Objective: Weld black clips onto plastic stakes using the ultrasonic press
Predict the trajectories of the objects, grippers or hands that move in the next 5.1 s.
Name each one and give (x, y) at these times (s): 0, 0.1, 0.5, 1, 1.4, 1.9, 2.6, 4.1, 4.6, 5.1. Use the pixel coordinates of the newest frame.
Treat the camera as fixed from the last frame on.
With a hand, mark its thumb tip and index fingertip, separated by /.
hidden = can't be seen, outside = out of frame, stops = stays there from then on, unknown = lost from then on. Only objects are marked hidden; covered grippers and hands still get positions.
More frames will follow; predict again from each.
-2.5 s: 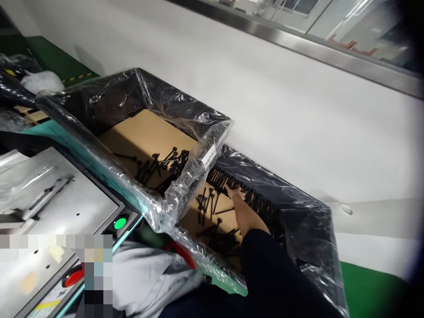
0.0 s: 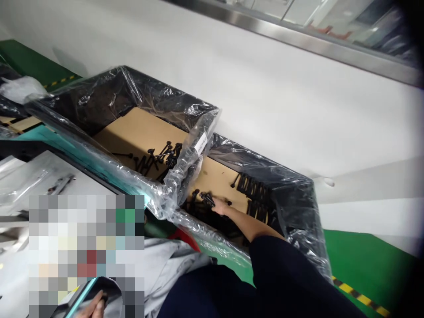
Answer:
small black clip: hidden hidden (112, 294) outside outside outside outside outside hidden hidden
clear plastic film: (23, 184) (23, 184) (23, 184) (23, 184) (23, 184) (23, 184) (23, 184) (23, 184) (23, 184) (36, 207)

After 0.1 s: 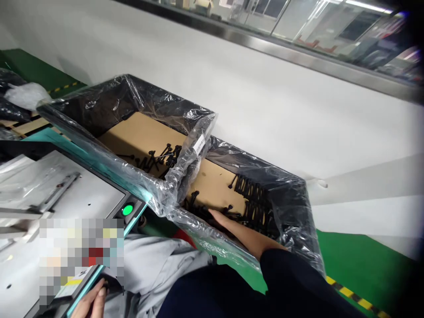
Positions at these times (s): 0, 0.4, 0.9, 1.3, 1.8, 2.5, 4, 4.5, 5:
small black clip: hidden (116, 285) outside outside outside outside outside hidden hidden
clear plastic film: (23, 190) (23, 190) (23, 190) (23, 190) (23, 190) (23, 190) (23, 190) (23, 190) (39, 205)

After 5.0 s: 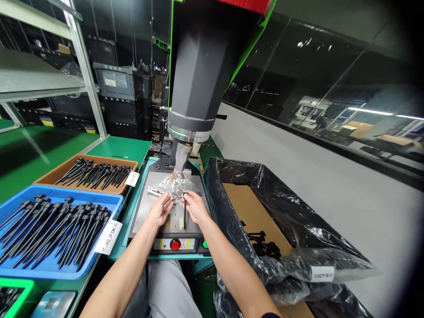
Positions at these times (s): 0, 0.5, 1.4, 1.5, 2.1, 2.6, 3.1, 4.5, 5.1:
black plastic stake: (185, 210) (179, 197) (175, 187) stops
left hand: (168, 193)/(167, 195) (158, 185)/(163, 188) (164, 173)/(165, 172) (163, 172)/(163, 171) (164, 174)/(164, 173) (176, 191)/(176, 190) (181, 199)/(180, 195) (150, 222)/(151, 222) (147, 206)/(144, 203)
right hand: (182, 194)/(184, 192) (179, 190)/(180, 185) (177, 176)/(178, 172) (176, 175)/(177, 172) (177, 175)/(176, 175) (203, 169)/(192, 171) (199, 169)/(198, 168) (205, 185)/(205, 184) (207, 180)/(208, 177)

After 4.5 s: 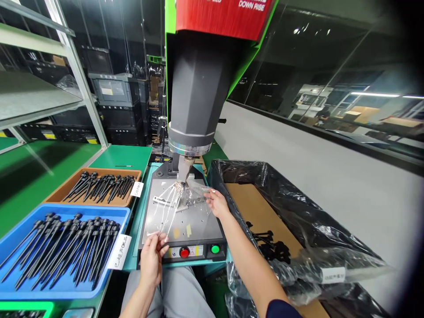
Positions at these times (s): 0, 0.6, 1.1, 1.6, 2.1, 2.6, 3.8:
clear plastic film: (182, 201) (186, 197) (190, 194) (190, 193) (188, 198) (186, 195) (179, 193)
left hand: (159, 235)/(159, 233) (155, 218)/(151, 214) (171, 185)/(165, 178) (168, 177)/(168, 177) (165, 183)/(168, 187) (170, 179)/(169, 178) (158, 181)/(155, 177)
right hand: (209, 191)/(209, 190) (211, 186)/(212, 183) (210, 182)/(210, 180) (209, 183)/(210, 181) (207, 188)/(207, 185) (205, 187)/(204, 184) (206, 198)/(201, 191)

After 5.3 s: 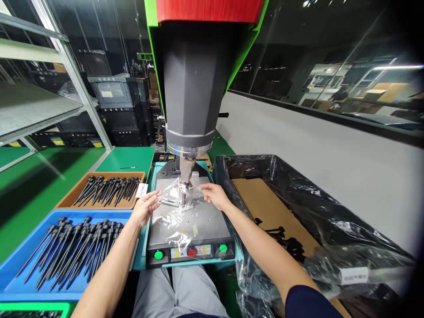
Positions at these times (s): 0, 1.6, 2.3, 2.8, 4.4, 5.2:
clear plastic film: (179, 203) (187, 194) (188, 198) (186, 199) (186, 199) (186, 195)
left hand: (159, 196)/(158, 192) (157, 177)/(164, 184) (167, 209)/(168, 211) (166, 220)/(168, 212) (169, 237)/(169, 232) (172, 197)/(168, 200)
right hand: (202, 191)/(199, 188) (208, 170)/(210, 169) (207, 168)/(211, 167) unknown

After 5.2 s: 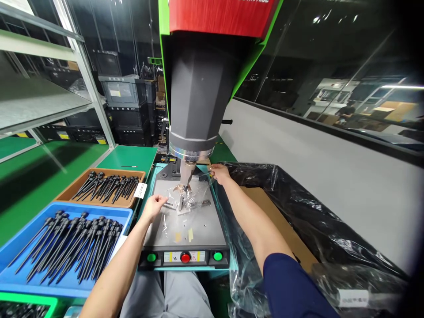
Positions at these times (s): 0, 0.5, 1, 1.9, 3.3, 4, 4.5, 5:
left hand: (170, 198)/(166, 201) (171, 190)/(169, 193) (174, 185)/(172, 188) (168, 187)/(165, 187) (149, 252)/(143, 239) (169, 219)/(160, 207) (179, 222)/(177, 215) (182, 222)/(181, 211)

